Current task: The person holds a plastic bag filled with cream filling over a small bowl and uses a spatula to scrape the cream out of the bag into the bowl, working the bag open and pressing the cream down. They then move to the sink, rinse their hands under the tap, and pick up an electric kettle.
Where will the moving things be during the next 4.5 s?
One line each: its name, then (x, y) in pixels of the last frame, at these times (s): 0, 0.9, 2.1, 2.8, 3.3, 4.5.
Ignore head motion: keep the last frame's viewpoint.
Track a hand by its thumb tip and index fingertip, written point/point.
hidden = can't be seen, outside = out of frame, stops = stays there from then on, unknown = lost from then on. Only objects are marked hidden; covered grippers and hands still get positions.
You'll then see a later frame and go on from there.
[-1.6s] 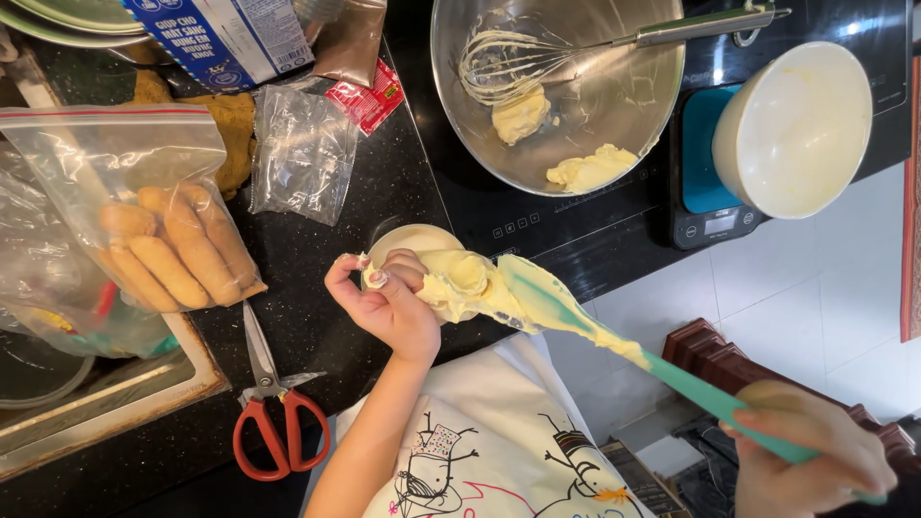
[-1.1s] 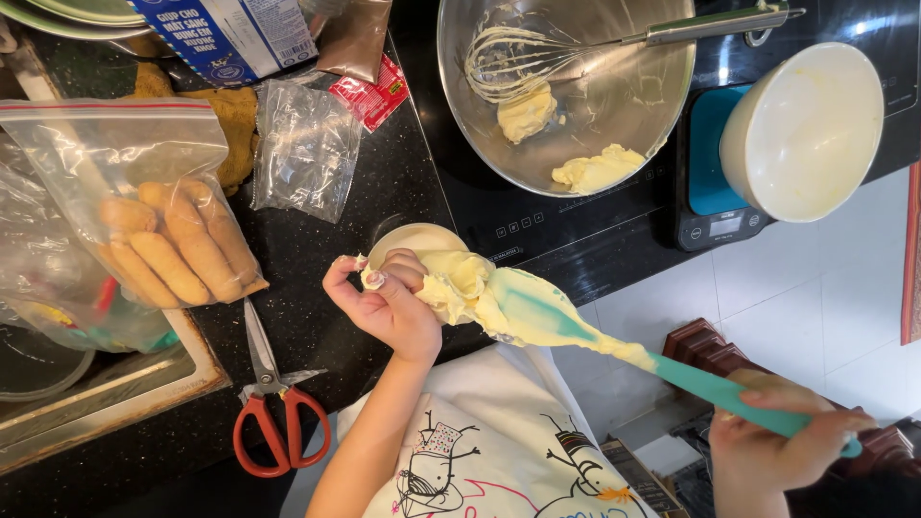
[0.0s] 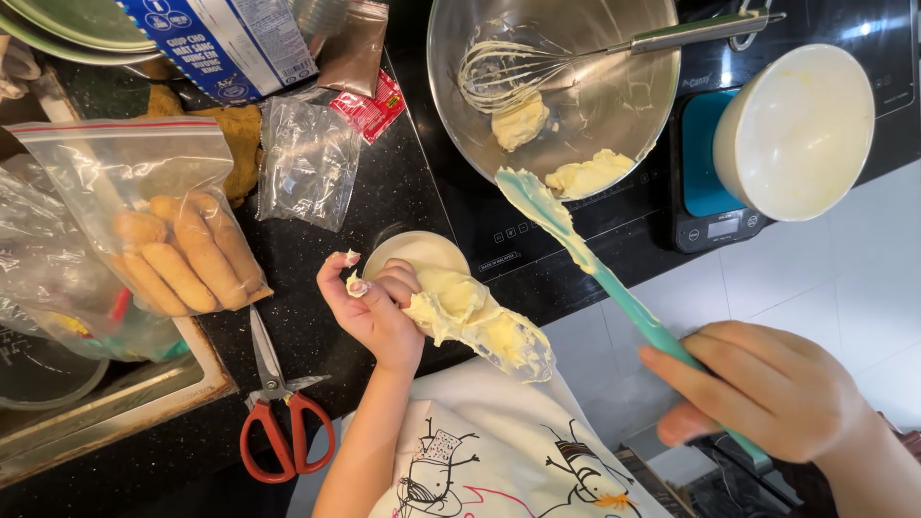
teal silicone spatula: (622, 299) (586, 298) (572, 297) (567, 288) (574, 288) (652, 326)
plastic bag of cream: (475, 319) (463, 333) (482, 325) (485, 313) (484, 310) (467, 300)
left hand: (363, 279)/(358, 258) (357, 285)/(353, 260) (390, 241)/(358, 241) (411, 231)/(371, 215) (415, 227)/(376, 210) (411, 220)/(373, 205)
right hand: (662, 428)/(662, 351) (763, 312)/(683, 325) (717, 287)/(664, 303) (696, 280)/(653, 296) (687, 281)/(650, 296) (681, 460)/(699, 395)

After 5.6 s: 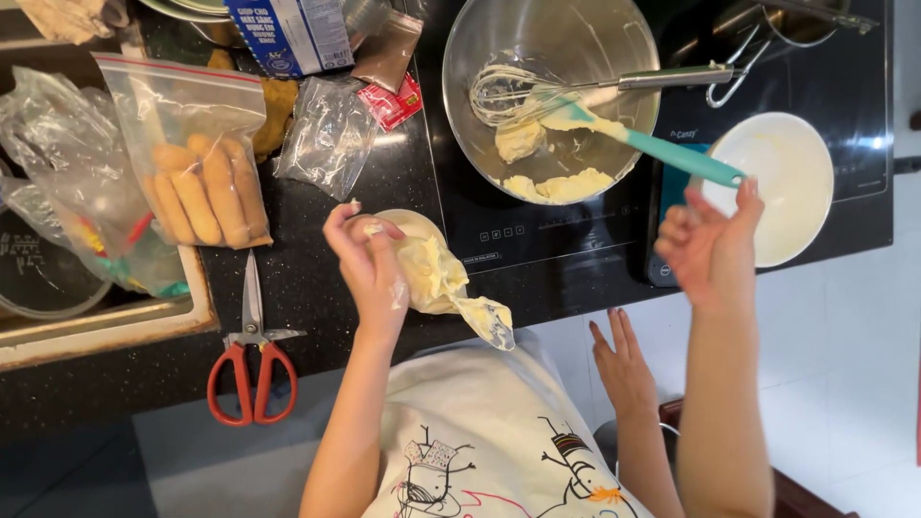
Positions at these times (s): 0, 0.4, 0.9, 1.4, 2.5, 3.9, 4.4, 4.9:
teal silicone spatula: (633, 140) outside stops
left hand: (381, 227)/(361, 206) (237, 268)/(223, 249) outside outside outside (146, 103)/(153, 107) (75, 86)/(97, 86) (78, 95)/(102, 88)
right hand: (758, 181)/(689, 197) (638, 268)/(594, 262) (335, 279)/(320, 278) outside outside outside outside outside

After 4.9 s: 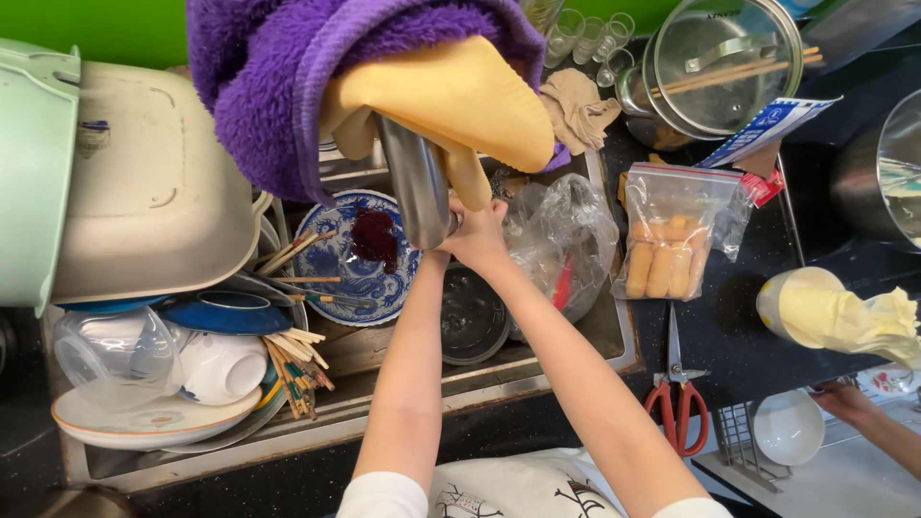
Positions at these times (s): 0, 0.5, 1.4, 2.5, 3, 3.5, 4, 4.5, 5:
left hand: (445, 202)/(458, 195) (446, 201)/(457, 192) (406, 228)/(411, 199) (466, 218)/(453, 203) (462, 218)/(452, 213) (461, 217)/(452, 207) (457, 221)/(443, 200) (446, 213)/(449, 212) (409, 205)/(408, 202)
right hand: (418, 246)/(435, 210) (427, 233)/(439, 205) (422, 236)/(436, 207) (455, 190)/(436, 186) (447, 198)/(430, 203) (447, 197)/(435, 201) (436, 237)/(435, 192) (422, 255)/(428, 213) (419, 257)/(430, 211)

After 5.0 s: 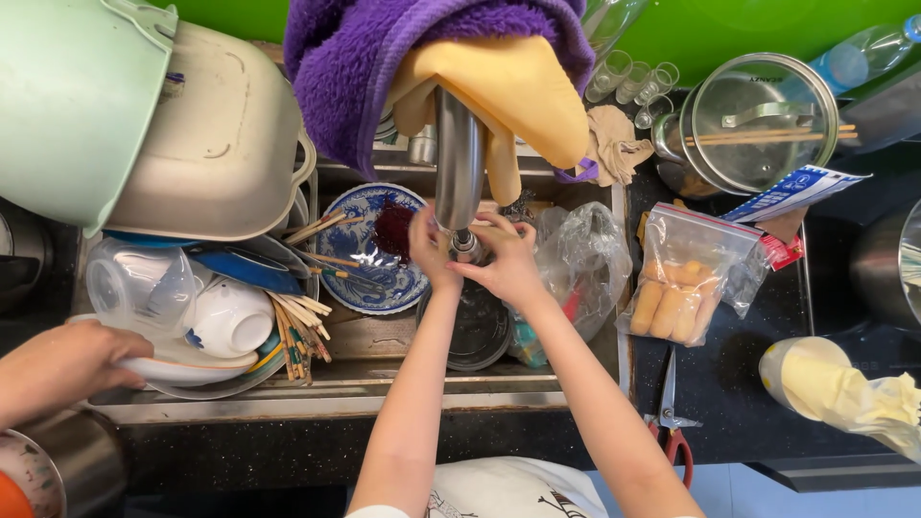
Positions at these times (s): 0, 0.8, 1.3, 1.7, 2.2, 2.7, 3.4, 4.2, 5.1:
electric kettle: (20, 259) (20, 259) (20, 259) (20, 259) (20, 259) (20, 259) outside outside outside
left hand: (444, 221)/(444, 218) (431, 247)/(440, 228) (453, 259)/(450, 239) (461, 276)/(444, 255) (460, 281)/(440, 248) (387, 301)/(374, 270) (19, 344)/(6, 336) outside (396, 467)/(417, 424)
right hand: (450, 273)/(467, 230) (447, 271)/(459, 232) (458, 265)/(475, 233) (462, 274)/(459, 236) (452, 277)/(479, 209) (393, 299)/(390, 279) outside outside outside

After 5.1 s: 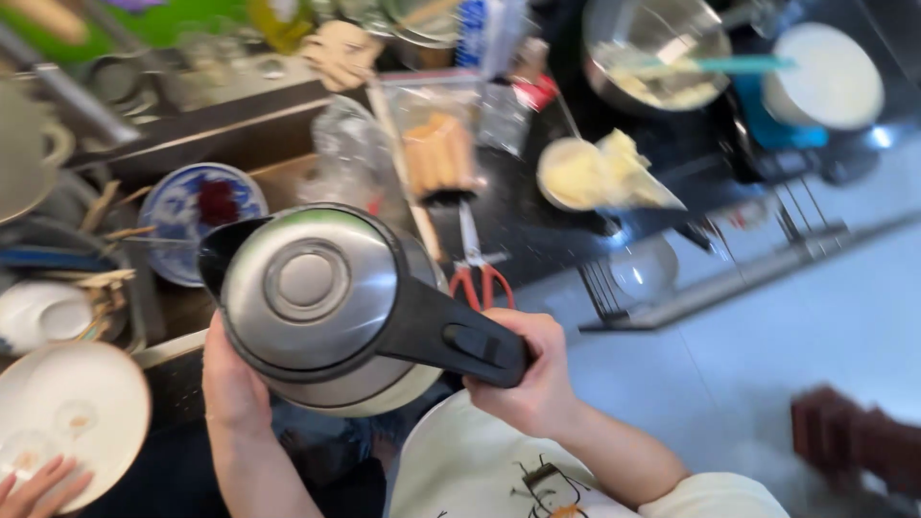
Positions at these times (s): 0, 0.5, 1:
electric kettle: (338, 309) (651, 348) (816, 377)
left hand: (225, 307)/(256, 280) (483, 311)/(487, 300) (539, 283)/(538, 279)
right hand: (471, 382)/(466, 348) (737, 461)/(739, 434) (869, 512)/(878, 494)

